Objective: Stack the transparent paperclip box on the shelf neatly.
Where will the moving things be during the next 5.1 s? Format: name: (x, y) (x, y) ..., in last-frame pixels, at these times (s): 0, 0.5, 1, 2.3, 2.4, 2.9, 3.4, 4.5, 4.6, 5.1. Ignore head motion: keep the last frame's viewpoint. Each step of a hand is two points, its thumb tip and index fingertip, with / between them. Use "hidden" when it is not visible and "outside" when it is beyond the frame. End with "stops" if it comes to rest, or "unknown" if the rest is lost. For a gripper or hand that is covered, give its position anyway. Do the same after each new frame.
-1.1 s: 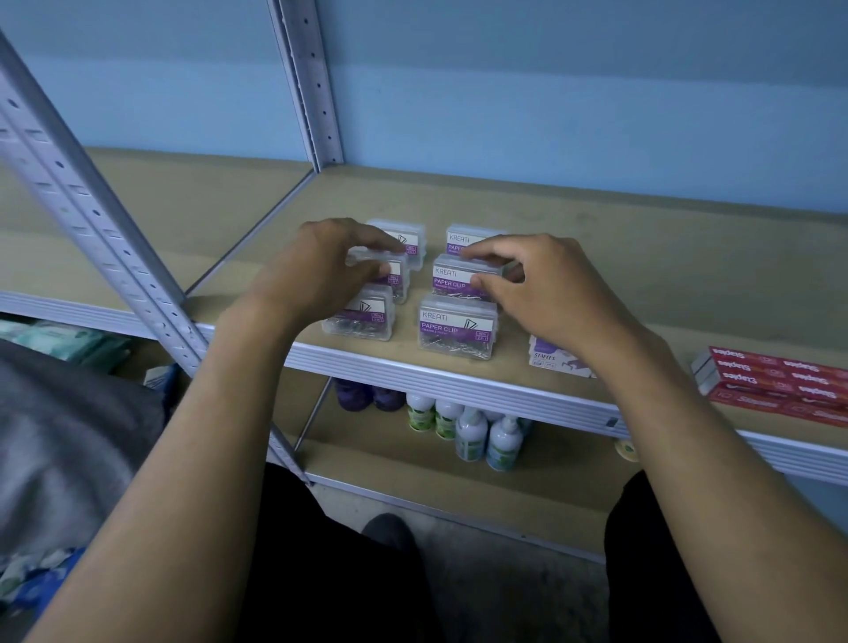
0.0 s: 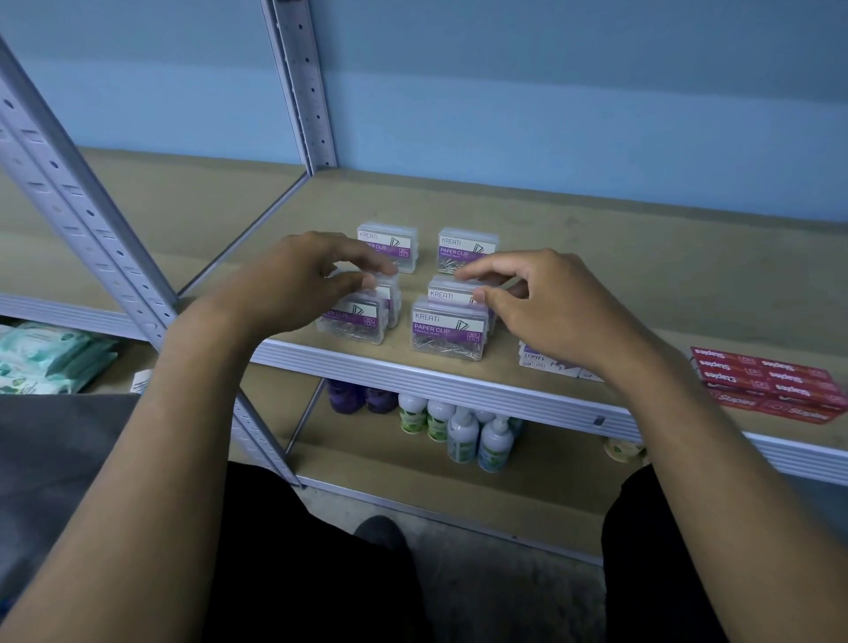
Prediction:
transparent paperclip box: (388, 247) (388, 247) (388, 247) (388, 247) (388, 247) (389, 246) (388, 245) (390, 269) stops
transparent paperclip box: (466, 251) (466, 251) (466, 251) (466, 251) (466, 251) (465, 250) (462, 254) (452, 276) stops
transparent paperclip box: (354, 317) (356, 312) (367, 315) stops
left hand: (371, 278)/(394, 274) (391, 327)/(404, 270) (382, 326)/(408, 267) (371, 213)/(376, 199) (365, 226)/(373, 203) (373, 236)/(389, 214) (369, 230)/(385, 218) (365, 253)/(390, 251) (364, 252)/(389, 253) (384, 314)/(388, 255)
right hand: (480, 288)/(455, 274) (446, 340)/(450, 277) (442, 335)/(445, 279) (482, 239)/(473, 225) (483, 245)/(478, 225) (478, 255)/(474, 226) (487, 250)/(477, 231) (489, 274)/(470, 265) (490, 274)/(471, 266) (439, 332)/(457, 269)

